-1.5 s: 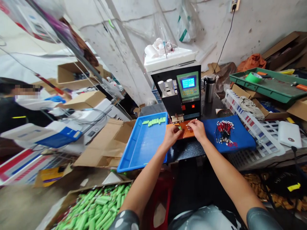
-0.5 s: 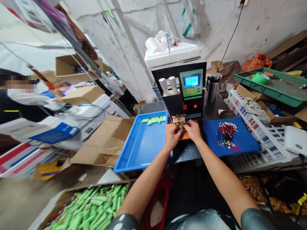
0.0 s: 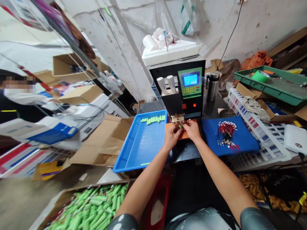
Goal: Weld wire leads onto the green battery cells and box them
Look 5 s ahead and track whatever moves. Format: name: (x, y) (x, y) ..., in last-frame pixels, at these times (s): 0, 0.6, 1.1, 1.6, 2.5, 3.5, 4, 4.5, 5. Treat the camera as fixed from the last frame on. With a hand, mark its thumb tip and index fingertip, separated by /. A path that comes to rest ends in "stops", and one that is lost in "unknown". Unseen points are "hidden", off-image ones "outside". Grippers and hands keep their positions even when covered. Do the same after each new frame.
green battery cell: (180, 127) (180, 126) (183, 130) (185, 133) (181, 131) (181, 126) stops
red and black wire lead: (183, 124) (183, 124) (187, 134) (188, 139) (185, 141) (183, 124) stops
left hand: (183, 129)/(183, 127) (182, 129)/(183, 127) (185, 132)/(184, 134) (189, 136)/(188, 136) (182, 132)/(180, 133) (183, 129)/(183, 126) stops
right hand: (183, 124)/(182, 125) (183, 124)/(182, 125) (186, 136)/(188, 137) (186, 146)/(188, 149) (184, 145)/(184, 146) (183, 123)/(182, 125) stops

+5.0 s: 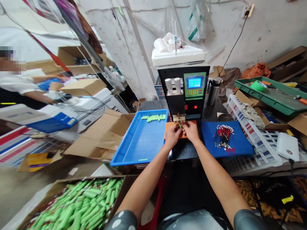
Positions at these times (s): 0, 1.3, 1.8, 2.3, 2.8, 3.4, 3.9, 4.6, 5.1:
green battery cell: hidden (143, 118) (143, 118) (143, 118) (143, 118) (143, 118) (143, 118) (141, 118) (164, 126)
red and black wire lead: hidden hidden (217, 132) (220, 129) (197, 141) (185, 143) (181, 137) (183, 128) (184, 129)
left hand: (182, 129)/(183, 127) (190, 180)/(193, 176) (191, 186)/(193, 183) (188, 178)/(191, 175) (195, 149)/(195, 144) (184, 149)/(183, 151) (169, 134)/(170, 135) (143, 120)/(144, 120) (169, 128)/(168, 126)
right hand: (182, 124)/(182, 125) (222, 129)/(219, 130) (218, 129)/(218, 128) (220, 120)/(222, 123) (200, 132)/(202, 133) (186, 144)/(187, 139) (183, 135)/(184, 136) (184, 127)/(186, 128) (185, 127)/(186, 129)

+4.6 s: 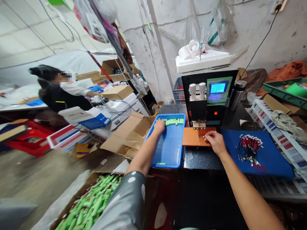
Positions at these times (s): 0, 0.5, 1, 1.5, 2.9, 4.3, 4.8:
green battery cell: (162, 121) (184, 133) (201, 134) (201, 134) (201, 133) (201, 141) (198, 141)
red and black wire lead: (203, 136) (204, 137) (206, 135) (203, 131) (203, 131) (202, 148) (202, 149)
left hand: (162, 124)/(163, 124) (189, 135)/(188, 132) (203, 137)/(202, 136) (203, 137)/(203, 136) (203, 136)/(203, 135) (207, 144)/(204, 147) unknown
right hand: (205, 135)/(206, 136) (206, 135)/(207, 137) (208, 134)/(208, 136) (203, 131)/(203, 132) (202, 131)/(201, 131) (201, 155)/(203, 158) unknown

